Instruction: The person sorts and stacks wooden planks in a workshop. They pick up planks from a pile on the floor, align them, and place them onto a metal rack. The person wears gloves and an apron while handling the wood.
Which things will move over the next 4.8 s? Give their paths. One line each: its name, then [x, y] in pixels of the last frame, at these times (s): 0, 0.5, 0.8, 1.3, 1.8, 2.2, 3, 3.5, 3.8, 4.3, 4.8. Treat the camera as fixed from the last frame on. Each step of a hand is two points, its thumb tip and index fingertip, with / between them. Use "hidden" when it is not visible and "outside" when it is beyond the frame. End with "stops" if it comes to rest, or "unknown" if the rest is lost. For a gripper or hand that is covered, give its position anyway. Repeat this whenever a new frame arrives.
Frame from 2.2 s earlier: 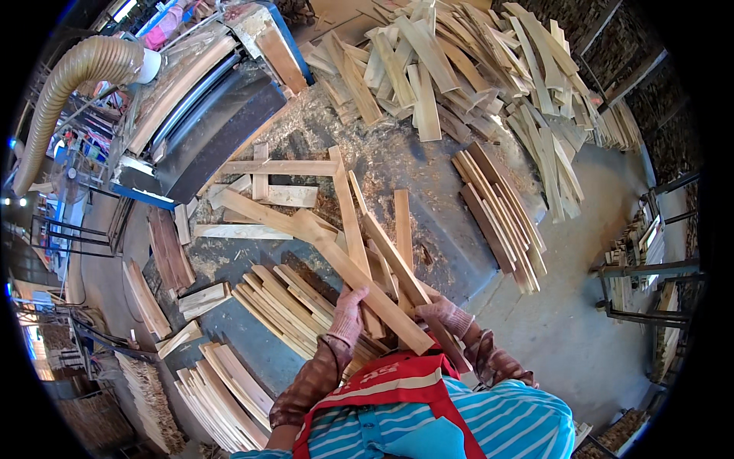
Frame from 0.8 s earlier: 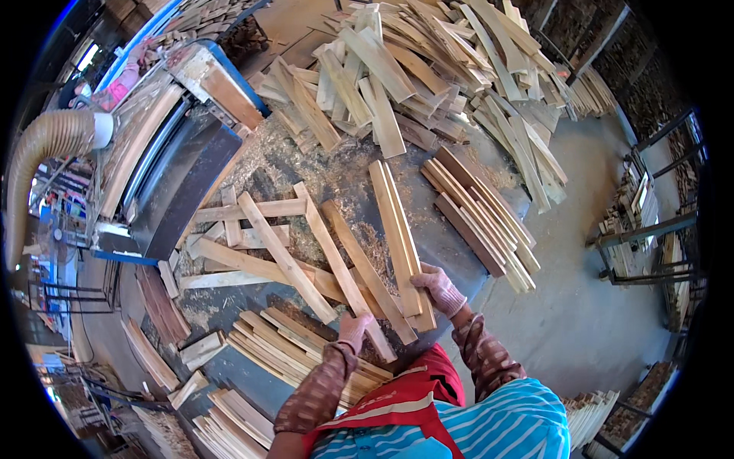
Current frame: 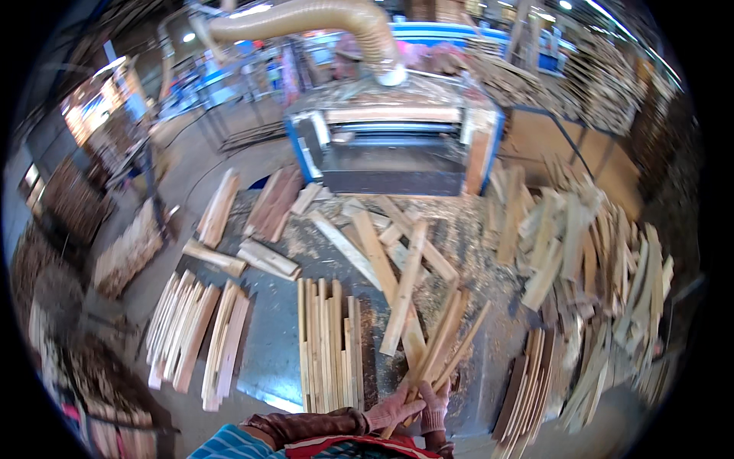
small bunch of long planks: [439, 342] [430, 359] [374, 343] [209, 272] [197, 275] [212, 264] [213, 261] [210, 251] stops
small stack of planks: [226, 344] [226, 344] [226, 344] [226, 344] [226, 344] [226, 344] [226, 344] [233, 327] [233, 329] [237, 325] [230, 327]
left hand: [421, 404]/[418, 386] [405, 425]/[412, 400] [335, 371]/[340, 346] [216, 274]/[208, 269] [196, 267]/[190, 270] [212, 257]/[204, 260] [206, 248]/[211, 258] [222, 333]/[217, 328] [223, 344]/[214, 345] [243, 360]/[222, 342] [234, 355]/[218, 337]
right hand: [425, 384]/[438, 373] [433, 392]/[434, 389] [358, 379]/[372, 368] [233, 290]/[240, 284] [234, 280]/[235, 257] [221, 263]/[226, 260] [249, 288]/[254, 283] [259, 361]/[259, 360] [243, 369]/[252, 365] [246, 379]/[251, 373] [248, 368]/[249, 364]

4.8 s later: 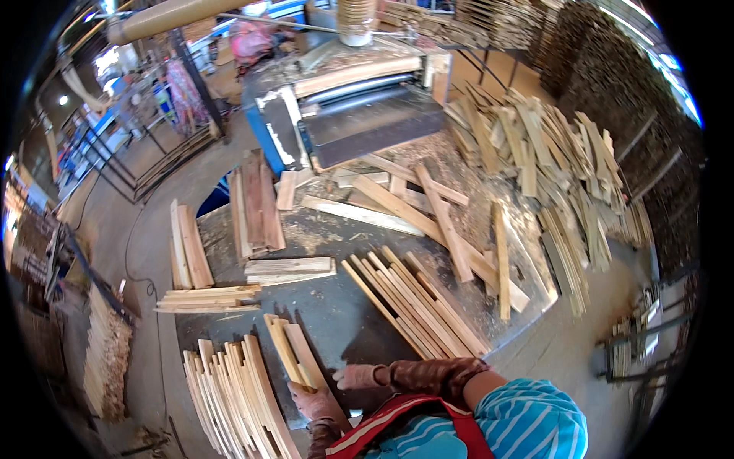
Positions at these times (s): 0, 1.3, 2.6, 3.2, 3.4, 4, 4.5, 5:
pinkish wooden plank: [444, 221] [413, 202] [404, 242] [411, 216] [407, 206] [464, 277] hidden hidden
narrow tan plank: [415, 180] [415, 180] [429, 204] [392, 196] [386, 187] [450, 227] [543, 259] [540, 238]
left hand: [324, 389]/[292, 384] [416, 251]/[399, 242] [412, 252]/[413, 250] [419, 226]/[417, 223] [416, 218]/[410, 211] [452, 273]/[443, 257] [401, 322]/[393, 314] [376, 322]/[363, 317]
right hand: [347, 390]/[342, 386] [431, 262]/[433, 241] [452, 263]/[449, 256] [450, 252]/[450, 237] [443, 220]/[440, 207] [450, 242]/[449, 224] [554, 280]/[553, 282] [532, 249]/[536, 234]

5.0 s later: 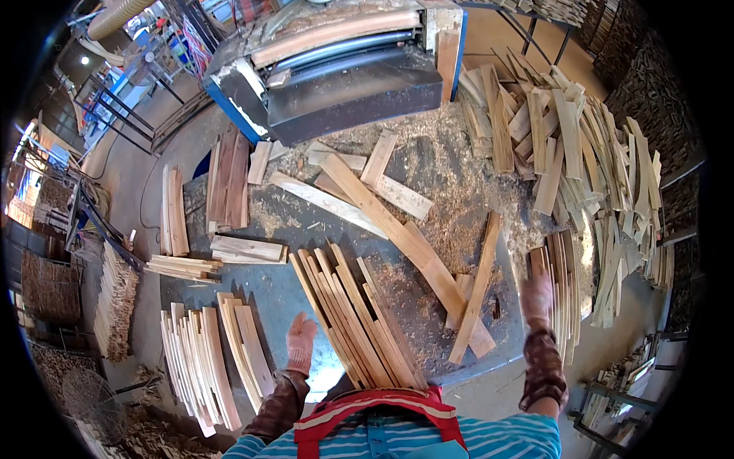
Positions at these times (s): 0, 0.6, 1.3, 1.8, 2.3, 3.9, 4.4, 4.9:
wide orange-toned plank: [378, 212] [359, 227] [280, 246] [272, 253] [295, 264] [259, 256] [305, 267] [290, 307]
whitish wooden plank: [328, 204] [328, 204] [325, 205] [386, 251] hidden hidden hidden hidden
left hand: [314, 322]/[306, 311] [368, 262]/[368, 256] [286, 256]/[302, 255] [282, 263]/[297, 259] [296, 285]/[308, 281] [273, 272]/[284, 268] [338, 306]/[330, 293] [286, 294]/[296, 281]
right hand: [525, 283]/[535, 266] [376, 256]/[372, 250] [368, 241]/[375, 235] [429, 320]/[416, 310] [535, 353]/[530, 349] [415, 336]/[410, 326] [335, 352]/[339, 320] [373, 365]/[367, 327]

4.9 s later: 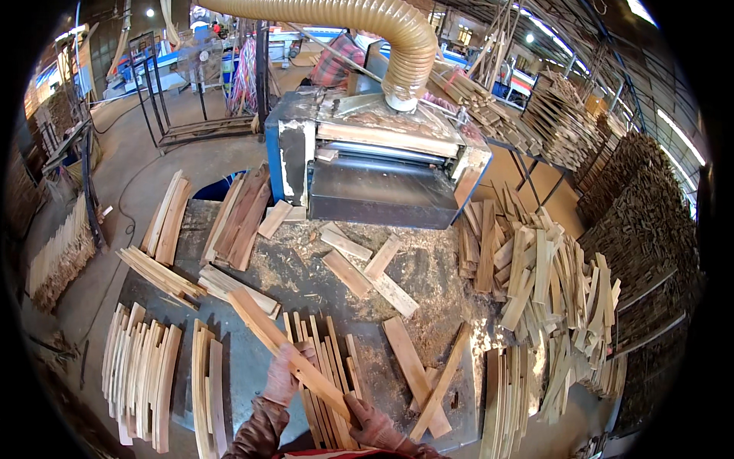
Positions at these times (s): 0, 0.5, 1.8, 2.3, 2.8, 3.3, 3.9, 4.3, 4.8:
wide orange-toned plank: [294, 358] [288, 367] [333, 320] [291, 365] [291, 360] [286, 363] [286, 347] [300, 347] [310, 348]
left hand: [288, 346]/[294, 338] [286, 350]/[291, 355] [314, 313]/[284, 273] [293, 356]/[279, 342] [288, 342]/[276, 334] [244, 316]/[250, 315] [244, 297]/[253, 288] [264, 322]/[279, 318] [330, 371]/[331, 371]
right hand: [348, 426]/[350, 393] [340, 434]/[341, 405] [360, 406]/[373, 378] [350, 423]/[349, 400] [342, 423]/[339, 405] [346, 418]/[349, 392] [345, 421]/[345, 393] [346, 418]/[359, 392] [350, 414]/[344, 408]

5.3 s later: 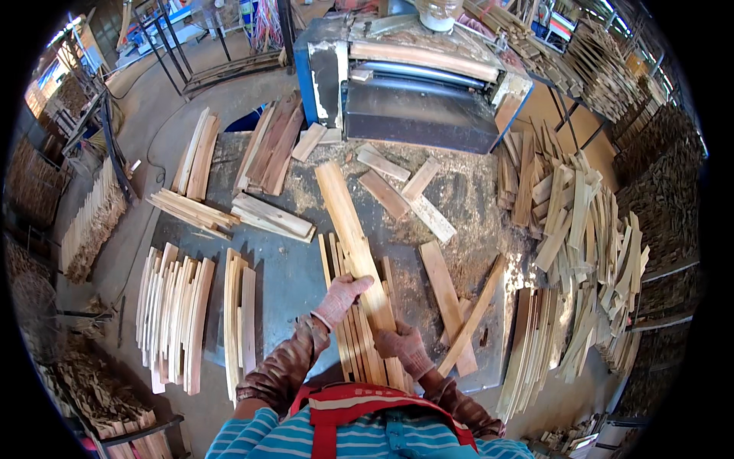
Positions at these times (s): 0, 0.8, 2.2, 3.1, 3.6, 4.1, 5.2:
wide orange-toned plank: [357, 250] [336, 269] [352, 268] [505, 278] [500, 286] [552, 230] hidden
left hand: [373, 280]/[365, 290] [324, 250]/[328, 248] [359, 311]/[356, 317] [312, 308]/[314, 308] [308, 311]/[311, 311] [320, 312]/[325, 316] [265, 231]/[256, 221]
right hand: [381, 331]/[378, 326] [378, 343]/[373, 337] [375, 332]/[372, 331] [479, 327]/[472, 329] [478, 325]/[471, 329] [536, 274]/[536, 275] [514, 237]/[517, 208]

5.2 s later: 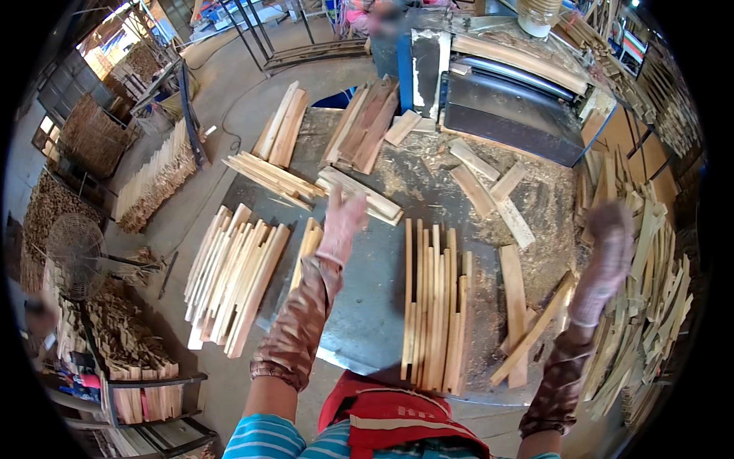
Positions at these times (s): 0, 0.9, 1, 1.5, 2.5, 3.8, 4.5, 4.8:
small stack of planks: [306, 255] [306, 255] [306, 255] [306, 255] [286, 295] [147, 235] stops
large stack of pale planks: [233, 279] [233, 279] [233, 279] [233, 279] [239, 273] [233, 260] [154, 206] [162, 210]
left hand: [354, 203]/[344, 192] [393, 154]/[403, 146] [419, 148]/[425, 142] [503, 165]/[502, 172] [207, 269]/[183, 261] [189, 253]/[201, 247] [156, 232]/[155, 223] [161, 240]/[161, 230]
right hand: [598, 239]/[601, 213] [580, 192]/[610, 182] [583, 192]/[612, 190] [609, 213]/[628, 219] [265, 301]/[277, 294] [210, 266]/[234, 262] [103, 208]/[108, 192] [109, 214]/[114, 198]

